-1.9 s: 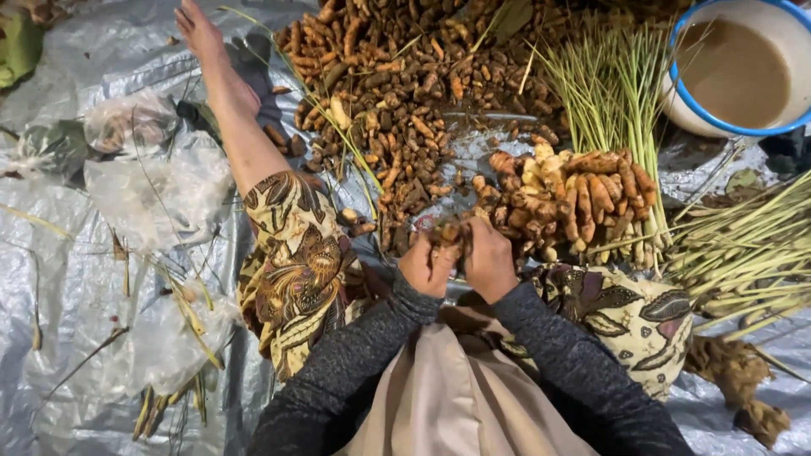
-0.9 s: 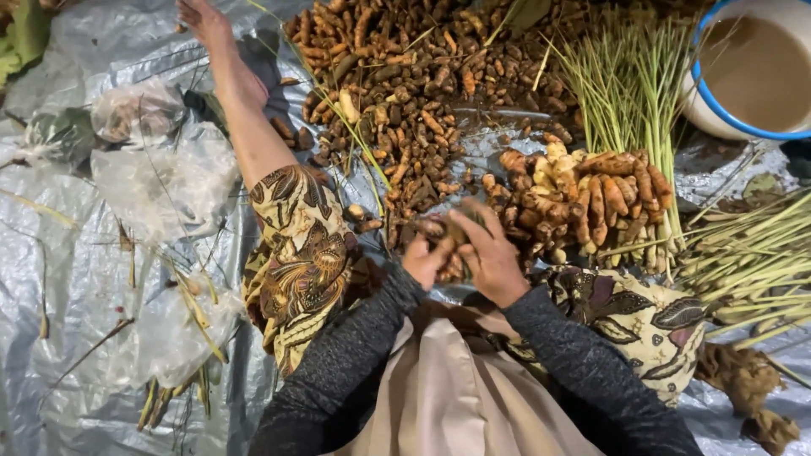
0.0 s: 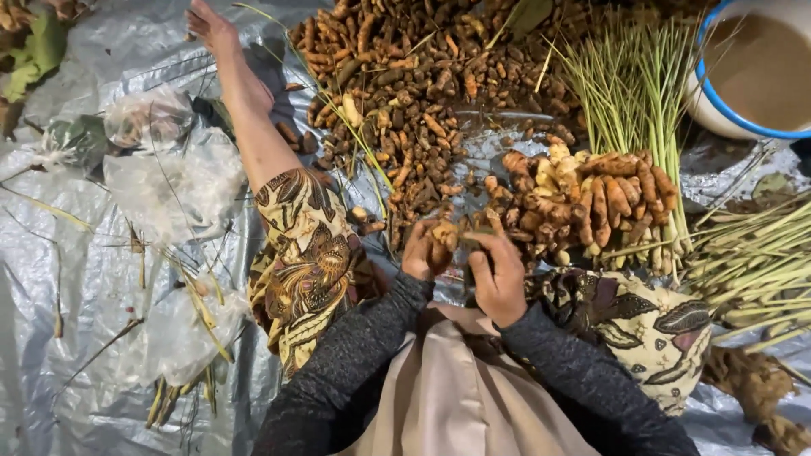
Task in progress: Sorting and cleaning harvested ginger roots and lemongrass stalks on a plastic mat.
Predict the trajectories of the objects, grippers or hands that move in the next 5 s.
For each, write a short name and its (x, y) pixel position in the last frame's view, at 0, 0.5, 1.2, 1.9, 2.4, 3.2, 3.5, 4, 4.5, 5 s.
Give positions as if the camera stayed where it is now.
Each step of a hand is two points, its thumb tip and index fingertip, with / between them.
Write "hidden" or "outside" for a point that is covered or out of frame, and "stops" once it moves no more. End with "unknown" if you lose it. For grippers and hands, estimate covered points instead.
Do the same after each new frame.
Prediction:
dark green scouring pad: (471, 248) (466, 276) (463, 252) (486, 279) (586, 166) (583, 161) (583, 188) (518, 232) (459, 254) (454, 249)
large curved knobby ginger root: (444, 237) (460, 302) (450, 274) (466, 274) (565, 136) (522, 165) stops
small orange ginger root: hidden hidden hidden hidden hidden hidden hidden (374, 178) (336, 165) (433, 233)
left hand: (433, 241)/(431, 223) (456, 283)/(452, 280) (436, 243)/(438, 267) (452, 264)/(444, 266) (401, 207)/(406, 194) (407, 230)/(387, 214) (393, 228)/(392, 207) (392, 188)/(384, 176) (358, 171)/(343, 155) (437, 242)/(433, 222)
right hand: (472, 255)/(458, 236) (461, 245)/(475, 269) (447, 258)/(455, 228) (470, 254)/(471, 264) (556, 172)/(580, 154) (571, 145)/(581, 134) (585, 158)/(587, 153) (531, 222)/(535, 210) (459, 252)/(458, 228) (437, 246)/(441, 235)

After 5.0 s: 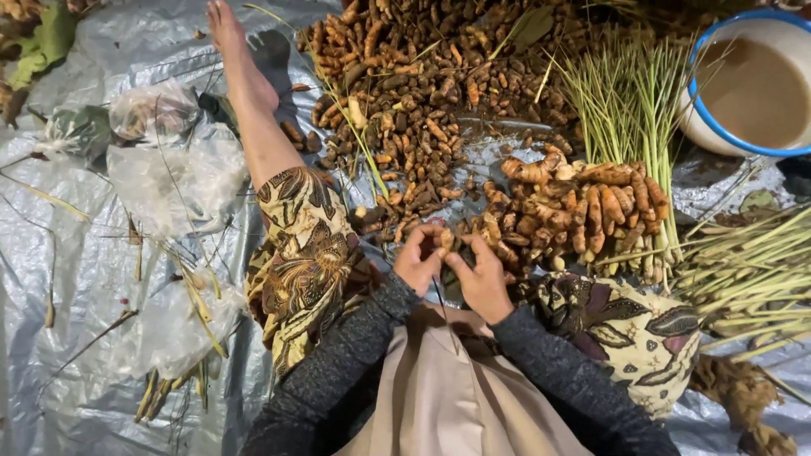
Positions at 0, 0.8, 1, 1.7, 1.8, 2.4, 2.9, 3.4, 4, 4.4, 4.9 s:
dark green scouring pad: (463, 255) (477, 243) (452, 251) (472, 257) (468, 260) (467, 257) (478, 253) (476, 254) (482, 249) (467, 260) (475, 256)
small orange ginger root: (442, 238) (436, 233) (438, 246) (447, 254) (452, 258) (447, 258) (460, 248) (460, 242) (443, 238) (447, 243) (456, 242)
left hand: (445, 248)/(442, 227) (438, 237)/(438, 215) (440, 239)/(441, 210) (446, 243)/(453, 233) (450, 245)/(460, 233) (456, 262)/(457, 259) (461, 266)/(460, 248) (453, 254)/(458, 234) (439, 238)/(437, 229) (449, 245)/(446, 239) (449, 243)/(449, 237)
right hand: (445, 251)/(450, 241) (479, 243)/(472, 229) (444, 252)/(444, 233) (475, 233)/(474, 242) (473, 235)/(471, 241) (457, 249)/(460, 230) (473, 239)/(484, 236) (466, 250)/(474, 228) (482, 238)/(485, 227) (454, 258)/(461, 244) (474, 241)/(477, 241)

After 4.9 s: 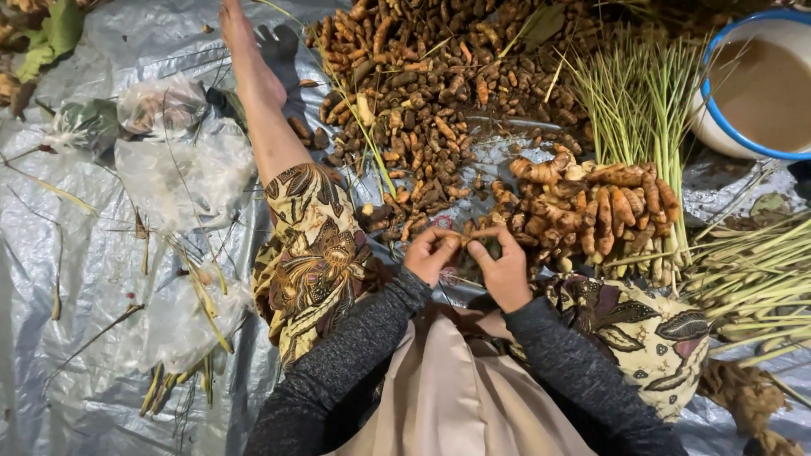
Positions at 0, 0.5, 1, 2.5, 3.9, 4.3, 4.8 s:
dark green scouring pad: (480, 253) (478, 250) (470, 255) (620, 198) (469, 247) (481, 250) (486, 243)
small orange ginger root: (461, 239) (456, 239) (450, 236) (622, 172) hidden hidden hidden
slender orange ginger root: hidden hidden hidden hidden (452, 231) (457, 247) (463, 235)
left hand: (453, 240)/(454, 234) (460, 242)/(460, 229) (447, 236)/(443, 205) (403, 204)/(411, 185) (452, 235)/(449, 225) (462, 245)/(461, 247) (463, 245)/(463, 245)
right hand: (479, 239)/(482, 239) (473, 243)/(474, 233) (471, 245)/(467, 226) (613, 186)/(627, 171) (457, 246)/(457, 219) (472, 237)/(471, 231) (472, 234)/(479, 233)

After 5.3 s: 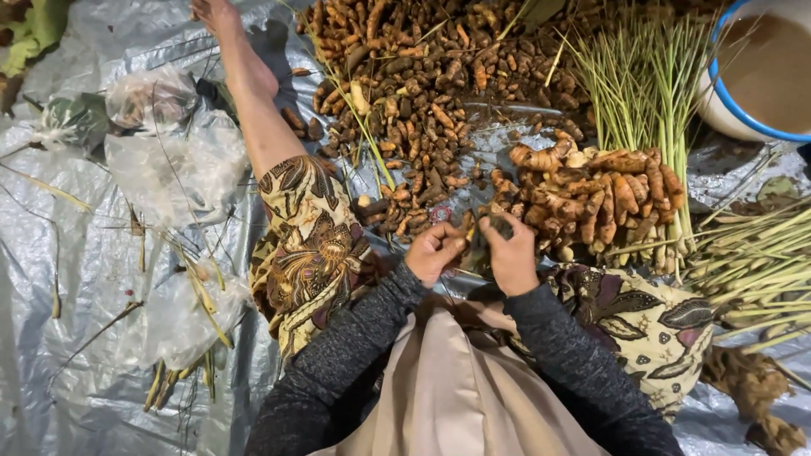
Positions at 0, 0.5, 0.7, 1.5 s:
dark green scouring pad: (489, 236) (487, 238) (476, 242) (630, 176)
slender orange ginger root: (466, 233) (473, 222) (470, 227) (655, 166)
left hand: (463, 243)/(464, 238) (463, 237)/(463, 233) (457, 236)/(456, 242) (402, 193)/(401, 186)
right hand: (481, 221)/(484, 226) (470, 231)/(473, 223) (462, 238)/(466, 230) (624, 174)/(640, 171)

